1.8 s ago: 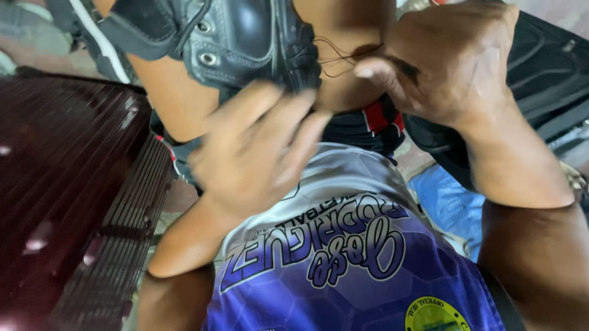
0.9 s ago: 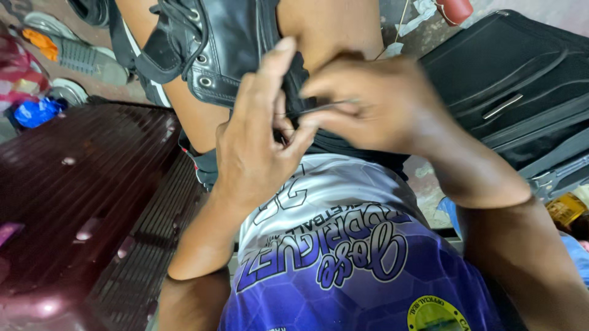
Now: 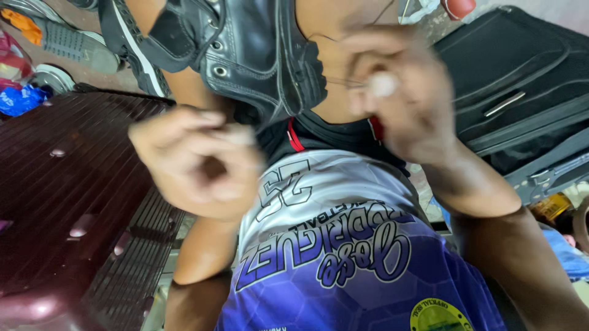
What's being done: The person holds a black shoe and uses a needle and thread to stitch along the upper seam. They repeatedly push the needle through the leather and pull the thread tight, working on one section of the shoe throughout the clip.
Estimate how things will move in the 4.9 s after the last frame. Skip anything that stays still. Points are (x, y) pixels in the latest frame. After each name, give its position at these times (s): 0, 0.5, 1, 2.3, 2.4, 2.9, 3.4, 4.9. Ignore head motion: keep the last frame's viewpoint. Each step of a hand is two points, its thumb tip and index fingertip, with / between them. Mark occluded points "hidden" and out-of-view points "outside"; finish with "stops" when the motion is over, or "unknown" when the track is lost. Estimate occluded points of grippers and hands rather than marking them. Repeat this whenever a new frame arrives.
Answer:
black leather shoe: (253, 46) (255, 45) (263, 48) (258, 60) (260, 60) (257, 62) (246, 48) (313, 44)
stitching awl with brass-colored handle: (375, 72) (336, 82) (344, 85) (347, 63) (347, 61) (389, 22) hidden (406, 46)
dark sewing thread: (339, 83) (383, 18) (381, 19) (197, 91) (217, 85) (333, 48) (353, 59) (212, 109)
left hand: (249, 116)/(239, 104) (215, 98)/(196, 133) (232, 101)/(223, 97) (265, 111)/(263, 101) (267, 113)/(265, 103) (264, 112)/(254, 79) (274, 98)/(261, 81) (125, 124)/(125, 126)
right hand: (364, 85)/(349, 47) (284, 109)/(315, 49) (309, 116)/(331, 23) (332, 79)/(353, 91) (317, 75)/(344, 88) (347, 39)/(366, 69) (388, 53)/(376, 36) (364, 47)/(373, 47)

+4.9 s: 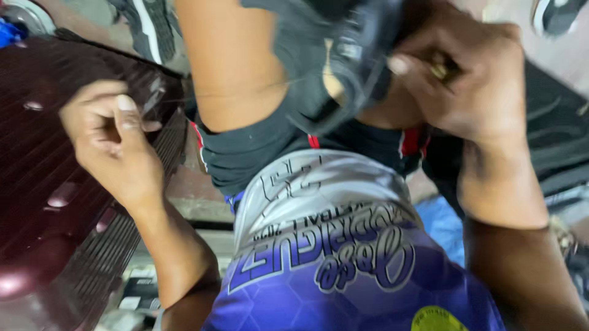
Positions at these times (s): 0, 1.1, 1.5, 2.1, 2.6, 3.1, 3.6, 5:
black leather shoe: (348, 46) (300, 48) (301, 52) (311, 44) (304, 42) (297, 26) (306, 19) (320, 10)
stitching awl with brass-colored handle: (440, 67) (347, 73) (350, 71) (449, 92) (400, 98) (343, 104) hidden (385, 78)
dark sewing thread: (225, 92) hidden hidden (374, 66) (351, 78) (368, 59) (383, 43) (235, 79)
left hand: (130, 92)/(128, 94) (293, 85)/(294, 77) (285, 88)/(284, 78) (331, 125)/(317, 114) (321, 97)/(319, 79) (347, 117)/(359, 43) (357, 117)/(344, 35) (154, 72)/(149, 90)
right hand: (398, 60)/(407, 61) (349, 79)/(365, 73) (351, 83)/(381, 72) (414, 97)/(458, 88) (356, 106)/(375, 83) (345, 117)/(357, 104) (472, 90)/(465, 78) (315, 98)/(372, 26)

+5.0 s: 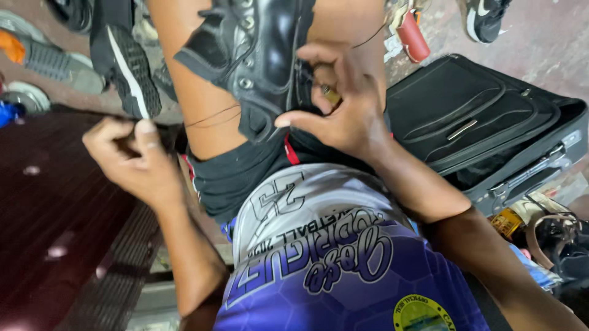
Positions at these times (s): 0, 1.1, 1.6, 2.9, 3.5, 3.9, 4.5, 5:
black leather shoe: (267, 53) (260, 61) (260, 59) (245, 55) (242, 59) (246, 57) (315, 67) (365, 68)
stitching awl with brass-colored handle: (329, 94) hidden (338, 66) (366, 103) (299, 84) (343, 74) (402, 60) (356, 69)
dark sewing thread: (212, 118) (340, 81) (365, 33) (363, 56) (363, 56) (363, 56) (184, 120) (327, 113)
left hand: (144, 123)/(141, 139) (209, 112)/(217, 116) (244, 114)/(224, 138) (268, 90)/(252, 70) (264, 93)/(237, 66) (270, 85)/(263, 76) (102, 130)/(78, 126) (267, 154)/(261, 150)
right hand: (279, 120)/(308, 58) (374, 72)/(372, 83) (323, 74)/(335, 96) (337, 92)/(328, 76) (324, 100)/(309, 79) (300, 94)/(294, 80) (363, 61)/(378, 62) (399, 50)/(412, 45)

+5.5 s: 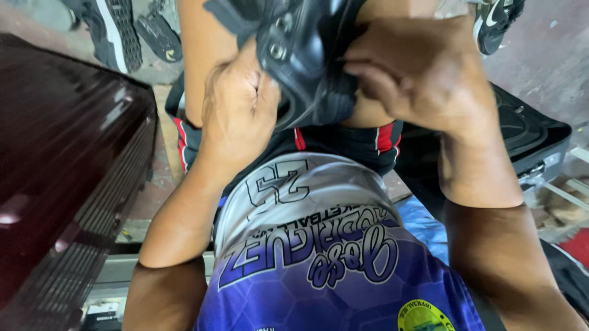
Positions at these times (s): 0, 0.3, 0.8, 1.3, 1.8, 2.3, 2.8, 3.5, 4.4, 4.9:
black leather shoe: (308, 51) (293, 45) (296, 50) (295, 43) (314, 28) (300, 31) (292, 32) (279, 44) (282, 41) (280, 50)
stitching awl with brass-colored handle: (344, 60) (330, 65) (337, 66) (434, 80) (362, 112) (357, 103) (364, 100) (373, 96) (401, 85) (418, 79)
dark sewing thread: hidden hidden hidden (362, 69) (367, 60) (319, 110) (370, 53) (351, 84) (365, 81) (359, 71)
left hand: (276, 75)/(280, 50) (282, 78)/(291, 63) (281, 82)/(279, 80) (281, 102)/(264, 96) (342, 92)/(342, 79) (343, 109)/(353, 35) (342, 112)/(331, 34) (263, 89)/(257, 96) (267, 82)/(252, 90) (258, 87)/(254, 64)
right hand: (362, 65)/(363, 61) (339, 70)/(349, 64) (346, 78)/(368, 63) (411, 83)/(440, 75) (353, 120)/(368, 84) (340, 109)/(353, 94) (472, 56)/(479, 38) (318, 121)/(352, 48) (352, 114)/(385, 15) (374, 79)/(388, 72)

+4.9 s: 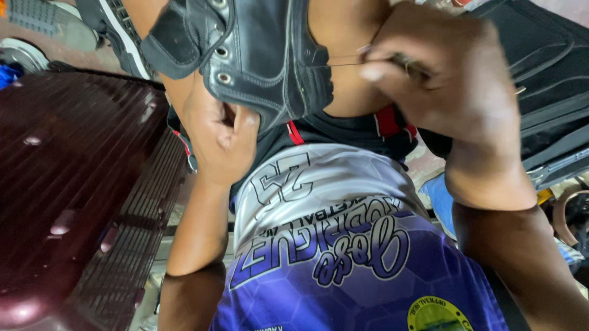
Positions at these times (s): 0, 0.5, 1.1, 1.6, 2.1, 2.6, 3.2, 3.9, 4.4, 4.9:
black leather shoe: (258, 51) (263, 39) (252, 38) (214, 31) (204, 82) (233, 87) (270, 71) (290, 66) (309, 57) (336, 62)
stitching awl with brass-colored handle: (410, 66) (390, 27) outside (485, 34) (426, 16) (354, 132) (307, 97) (376, 83) (393, 71) (419, 66)
dark sewing thread: (342, 63) (343, 50) (344, 31) (370, 44) (353, 60) (350, 35) (350, 35) (350, 35) (368, 16) (304, 112)
left hand: (239, 94)/(234, 70) (262, 94)/(259, 74) (243, 96)/(236, 67) (229, 82)/(194, 17) (193, 126)/(185, 65) (246, 124)/(242, 89) (284, 105)/(284, 95) (168, 151)/(183, 156) (294, 132)/(279, 105) (251, 128)/(246, 120)
right hand: (358, 72)/(373, 61) (355, 40)/(371, 59) outside/(399, 16) outside (434, 34)/(432, 21) (326, 121)/(307, 109) (331, 109)/(317, 95) (344, 83)/(344, 75) (368, 71)/(374, 69) (382, 58)/(389, 65)

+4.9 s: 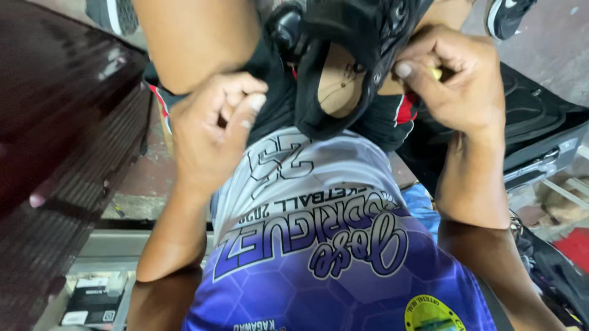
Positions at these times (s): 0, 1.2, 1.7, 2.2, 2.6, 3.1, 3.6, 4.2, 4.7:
black leather shoe: (354, 53) (303, 31) (296, 40) (308, 32) (318, 6) (331, 41) (313, 35) (302, 14) (299, 11)
stitching awl with brass-colored handle: (433, 73) (334, 59) (338, 64) (459, 70) (423, 97) (381, 91) (397, 91) (398, 102) hidden
dark sewing thread: (327, 88) outside outside (376, 55) (377, 84) (335, 71) (309, 54) (325, 116) (325, 120)
left hand: (261, 95)/(258, 85) (284, 74)/(293, 64) (273, 92)/(279, 88) (269, 103)/(260, 91) (374, 88)/(378, 70) (277, 45)/outside (241, 22)/outside (340, 119)/(370, 12) (340, 122)/(341, 10)
right hand: (400, 59)/(404, 67) (336, 69)/(346, 60) (340, 72)/(357, 66) (427, 60)/(457, 62) (375, 97)/(401, 83) (363, 84)/(379, 40) (366, 89)/(380, 92) (351, 116)/(367, 99) (504, 59)/(508, 48)

